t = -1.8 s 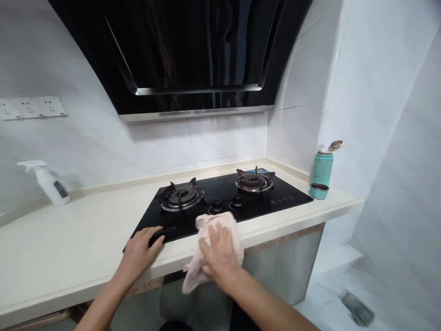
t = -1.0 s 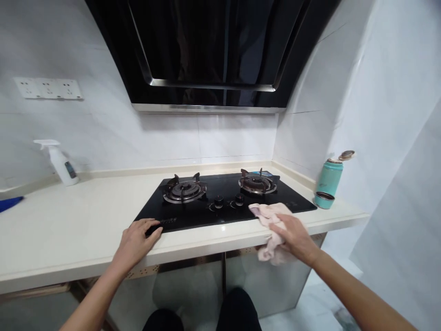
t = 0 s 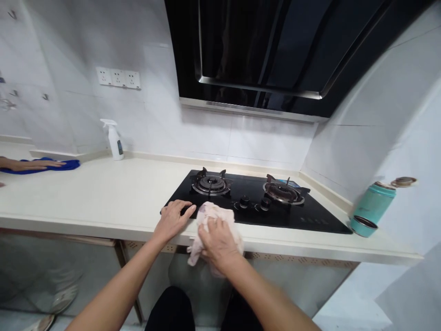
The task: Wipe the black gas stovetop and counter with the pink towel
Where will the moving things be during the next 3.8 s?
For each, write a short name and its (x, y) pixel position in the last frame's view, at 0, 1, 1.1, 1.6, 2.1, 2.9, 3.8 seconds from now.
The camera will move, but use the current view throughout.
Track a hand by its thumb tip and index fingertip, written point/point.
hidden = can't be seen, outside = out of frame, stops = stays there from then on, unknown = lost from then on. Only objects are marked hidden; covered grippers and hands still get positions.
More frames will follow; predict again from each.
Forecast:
pink towel: (215, 230) (336, 289) (335, 316) (306, 235) (283, 220) (245, 196) (203, 226)
right hand: (201, 248)/(199, 226) (348, 279)/(340, 268) (350, 293)/(342, 285) (308, 205)/(306, 199) (286, 219)/(284, 215) (245, 195)/(241, 198) (220, 221)/(219, 224)

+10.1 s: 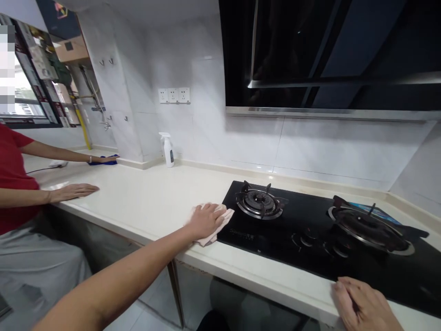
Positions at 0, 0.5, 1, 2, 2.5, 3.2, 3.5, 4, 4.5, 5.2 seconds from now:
pink towel: (214, 225) (145, 215) (175, 223) (292, 279) (286, 285) (202, 261) (209, 252) (288, 281) outside (298, 290)
left hand: (224, 217)/(227, 210) (164, 204)/(151, 203) (186, 212)/(180, 208) (330, 320)/(316, 277) (291, 290)/(296, 269) (178, 262)/(180, 240) (188, 260)/(199, 238) (273, 295)/(283, 267) outside/(431, 310) (297, 307)/(291, 280)
right hand: (339, 293)/(337, 290) (337, 289)/(335, 287) (341, 292)/(335, 288) (356, 315)/(344, 291) (290, 287)/(288, 267) (186, 287)/(192, 238) (202, 274)/(201, 237) (279, 301)/(282, 264) outside (309, 304)/(299, 270)

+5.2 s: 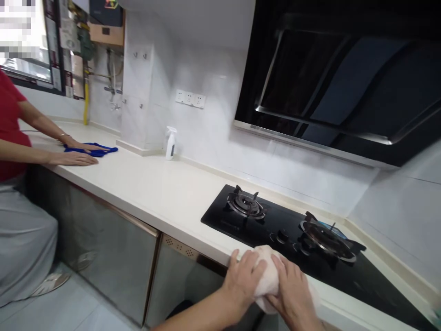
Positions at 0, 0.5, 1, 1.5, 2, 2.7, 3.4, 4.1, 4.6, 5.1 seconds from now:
pink towel: (269, 274) (179, 234) (164, 224) (210, 240) (287, 281) (262, 270) (172, 226) (241, 256) (309, 292) (275, 274)
left hand: (266, 285)/(265, 265) (168, 239)/(174, 220) (148, 233)/(160, 216) (205, 233)/(207, 230) (293, 294)/(287, 269) (259, 273)/(263, 255) (161, 229)/(169, 215) (233, 262)/(239, 249) (313, 309)/(310, 281) (272, 294)/(281, 263)
right hand: (275, 288)/(272, 258) (178, 246)/(183, 215) (163, 237)/(169, 209) (203, 257)/(210, 229) (290, 295)/(290, 270) (267, 285)/(264, 255) (167, 240)/(173, 209) (239, 274)/(243, 243) (315, 313)/(310, 278) (283, 281)/(277, 256)

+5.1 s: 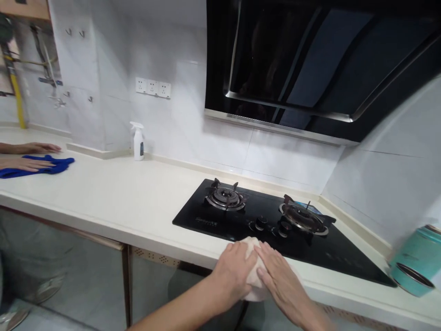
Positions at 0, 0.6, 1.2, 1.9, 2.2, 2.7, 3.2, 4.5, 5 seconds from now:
pink towel: (254, 267) (201, 256) (204, 225) (206, 227) (212, 243) (205, 242) (202, 219) (187, 224) (177, 215)
left hand: (251, 288)/(259, 255) (199, 242)/(200, 230) (209, 208)/(201, 205) (206, 217)/(201, 210) (207, 239)/(205, 226) (205, 227)/(204, 216) (198, 208)/(199, 200) (194, 206)/(185, 210) (188, 201)/(186, 192)
right hand: (261, 272)/(255, 247) (199, 230)/(196, 224) (208, 205)/(209, 205) (210, 212)/(208, 208) (212, 238)/(211, 222) (208, 237)/(207, 219) (199, 218)/(203, 206) (202, 207)/(201, 212) (196, 218)/(196, 213)

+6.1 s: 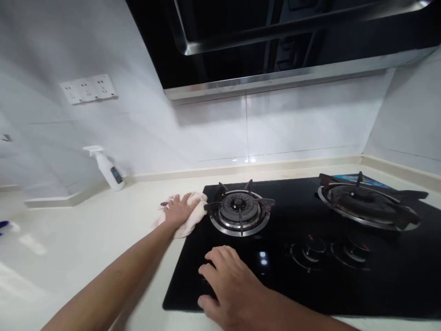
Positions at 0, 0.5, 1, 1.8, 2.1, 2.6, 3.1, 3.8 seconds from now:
pink towel: (185, 214) (186, 207) (134, 310) (165, 285) (193, 323) (142, 312) (134, 300) outside
left hand: (197, 199)/(189, 193) (196, 197)/(193, 192) (153, 279)/(157, 261) (188, 256)/(184, 239) (218, 308)/(217, 271) (162, 281)/(165, 256) (156, 276)/(156, 253) outside/(176, 299)
right hand: (202, 300)/(201, 282) (202, 299)/(200, 274) (212, 268)/(208, 264) (215, 250)/(212, 242) (218, 247)/(214, 239) (213, 262)/(211, 253) (214, 260)/(212, 252) (202, 284)/(196, 273)

